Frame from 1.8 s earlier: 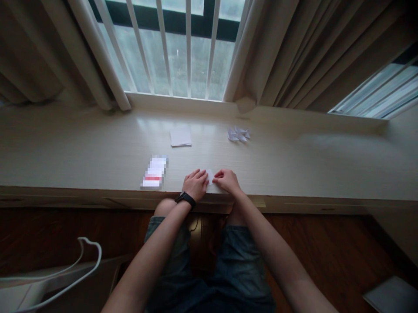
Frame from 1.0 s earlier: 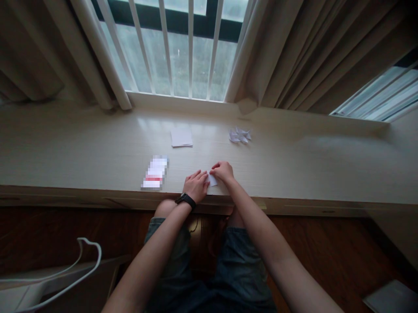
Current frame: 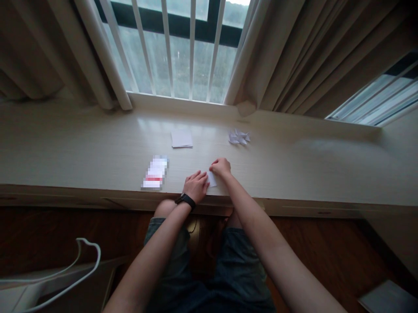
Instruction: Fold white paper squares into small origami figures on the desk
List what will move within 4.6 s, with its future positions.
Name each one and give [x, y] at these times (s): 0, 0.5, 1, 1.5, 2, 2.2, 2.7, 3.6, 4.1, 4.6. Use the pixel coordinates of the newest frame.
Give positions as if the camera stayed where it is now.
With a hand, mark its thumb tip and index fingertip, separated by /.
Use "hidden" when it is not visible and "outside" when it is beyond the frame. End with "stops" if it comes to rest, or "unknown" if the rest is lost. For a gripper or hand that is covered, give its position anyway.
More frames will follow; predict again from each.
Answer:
left hand: [209, 183]/[210, 177] [207, 185]/[207, 175] [202, 177]/[205, 173] [207, 181]/[206, 181] [205, 178]/[202, 172] [204, 178]/[200, 169] [205, 179]/[203, 176] [206, 182]/[207, 181] stops
right hand: [211, 169]/[212, 166] [211, 185]/[208, 173] [211, 183]/[212, 181] [215, 181]/[216, 179] [211, 184]/[212, 173] [212, 182]/[215, 170] [216, 177]/[214, 175] [214, 178]/[218, 172] [214, 178]/[210, 176] [214, 185]/[207, 179]

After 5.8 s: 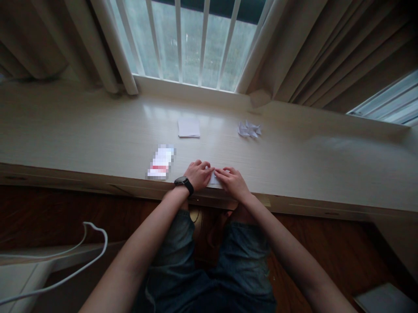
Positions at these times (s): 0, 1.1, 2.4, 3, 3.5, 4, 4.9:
right hand: [221, 181]/[213, 173] [219, 183]/[214, 174] [219, 183]/[215, 175] [225, 187]/[220, 179] [227, 176]/[225, 175] [223, 177]/[223, 177] [229, 180]/[230, 181]

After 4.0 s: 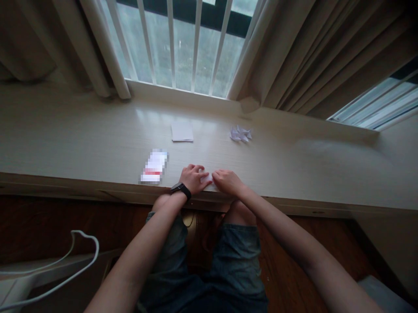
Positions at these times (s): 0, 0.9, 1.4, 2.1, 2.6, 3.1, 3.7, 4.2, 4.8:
right hand: [216, 180]/[216, 180] [222, 183]/[223, 184] [215, 184]/[211, 177] [218, 174]/[212, 168] [215, 187]/[213, 181] [221, 186]/[215, 184] [221, 183]/[215, 180] [213, 172]/[214, 173] [212, 172]/[213, 173]

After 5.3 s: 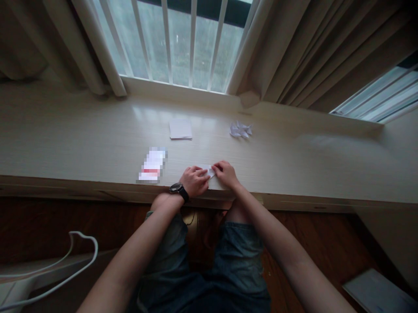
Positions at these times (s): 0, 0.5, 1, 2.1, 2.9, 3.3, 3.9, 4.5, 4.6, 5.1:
right hand: [213, 168]/[213, 170] [213, 170]/[213, 170] [213, 171]/[211, 170] [213, 171]/[211, 171] [212, 189]/[207, 181] [214, 188]/[209, 181] [221, 178]/[219, 173] [220, 172]/[220, 174] [221, 170]/[222, 172] [216, 174]/[216, 175]

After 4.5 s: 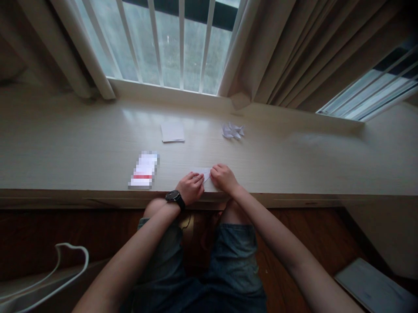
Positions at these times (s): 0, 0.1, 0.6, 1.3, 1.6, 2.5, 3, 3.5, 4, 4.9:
left hand: [203, 185]/[207, 179] [203, 185]/[207, 179] [202, 186]/[208, 179] [200, 184]/[206, 180] [200, 185]/[206, 180] [202, 181]/[201, 172] [203, 182]/[201, 171] [201, 179]/[199, 173] [201, 179]/[202, 176] [200, 182]/[204, 180]
right hand: [213, 175]/[213, 176] [215, 173]/[215, 174] [209, 177]/[209, 178] [208, 179]/[208, 180] [213, 174]/[213, 175] [206, 175]/[207, 169] [207, 178]/[209, 173] [208, 178]/[209, 174] [208, 179]/[207, 175] [210, 182]/[204, 178]

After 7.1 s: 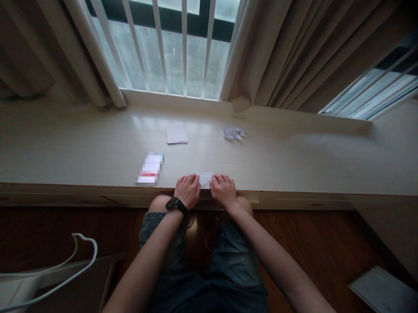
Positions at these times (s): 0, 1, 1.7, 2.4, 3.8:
right hand: [212, 184]/[212, 177] [216, 172]/[215, 169] [214, 170]/[214, 171] [202, 175]/[204, 176] [218, 170]/[220, 169]

